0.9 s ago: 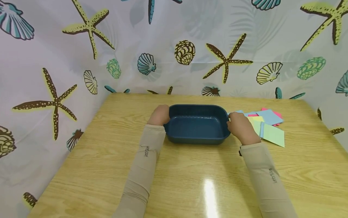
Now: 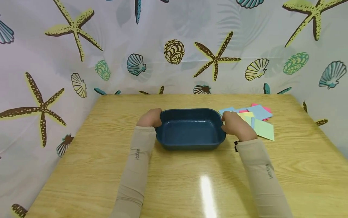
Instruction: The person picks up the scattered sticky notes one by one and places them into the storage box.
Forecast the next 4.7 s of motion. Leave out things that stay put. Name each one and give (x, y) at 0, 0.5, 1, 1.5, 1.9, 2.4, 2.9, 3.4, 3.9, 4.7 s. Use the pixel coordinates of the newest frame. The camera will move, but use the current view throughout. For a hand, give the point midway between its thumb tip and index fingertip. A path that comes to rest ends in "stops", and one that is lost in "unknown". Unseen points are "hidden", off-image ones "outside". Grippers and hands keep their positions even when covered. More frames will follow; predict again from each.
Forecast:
dark blue storage box: (190, 130) (190, 130) (190, 131) (189, 131) (190, 130) (194, 136) stops
green sticky note: (264, 130) (264, 130) (262, 131) (263, 131) (263, 131) (239, 120) (184, 134) (177, 140) stops
left hand: (163, 116) (163, 118) (163, 119) (163, 119) (163, 119) (165, 122) stops
right hand: (221, 124) (257, 120) (255, 128) (254, 129) (253, 128) (228, 118) (180, 137) (172, 142) (171, 142) (227, 114)

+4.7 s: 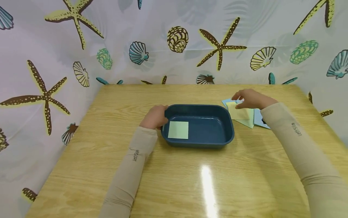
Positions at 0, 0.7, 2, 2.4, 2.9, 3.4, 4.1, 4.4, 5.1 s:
yellow sticky note: (238, 111) (237, 110) (203, 107) (185, 121) (178, 129) stops
right hand: (230, 104) (233, 113) (199, 111) (182, 123) (176, 130) (175, 130) (175, 127) (187, 114) (256, 119)

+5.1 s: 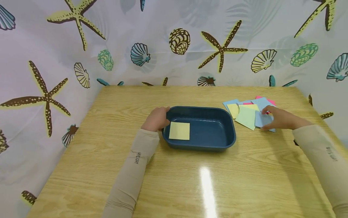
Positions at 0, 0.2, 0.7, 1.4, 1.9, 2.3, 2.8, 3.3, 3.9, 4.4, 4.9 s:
blue sticky note: (265, 121) (265, 121) (266, 123) (264, 115) (236, 104) (196, 115) (181, 128) (179, 130) stops
right hand: (257, 121) (256, 122) (257, 120) (257, 115) (230, 104) (193, 114) (179, 128) (177, 130) (177, 131) (208, 102) (241, 110)

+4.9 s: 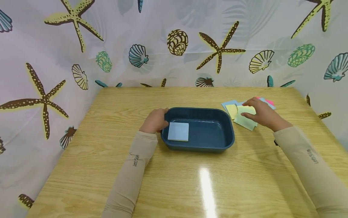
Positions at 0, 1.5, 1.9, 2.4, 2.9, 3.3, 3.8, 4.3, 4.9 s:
green sticky note: (246, 118) (244, 115) (238, 106) (195, 113) (179, 127) (178, 131) stops
right hand: (240, 111) (242, 118) (234, 107) (195, 113) (179, 127) (178, 130) (178, 132) (178, 118) (231, 100)

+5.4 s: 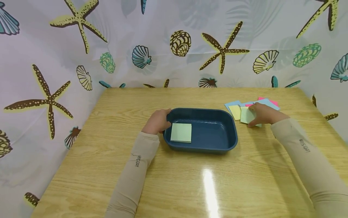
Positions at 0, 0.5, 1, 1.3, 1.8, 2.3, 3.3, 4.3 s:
green sticky note: (251, 117) (250, 119) (248, 116) (243, 106) (212, 111) (188, 127) (181, 132) (181, 132)
right hand: (246, 117) (244, 118) (242, 115) (237, 106) (206, 110) (184, 126) (179, 133) (180, 119)

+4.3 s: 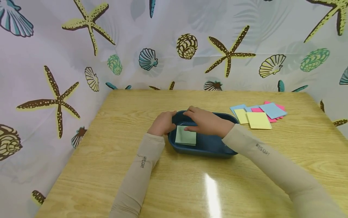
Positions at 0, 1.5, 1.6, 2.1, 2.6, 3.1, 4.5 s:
yellow sticky note: (259, 121) (257, 122) (257, 122) (255, 112) (229, 103) (193, 124) (186, 135)
right hand: (185, 122) (249, 122) (249, 122) (249, 115) (227, 106) (191, 122) (187, 134)

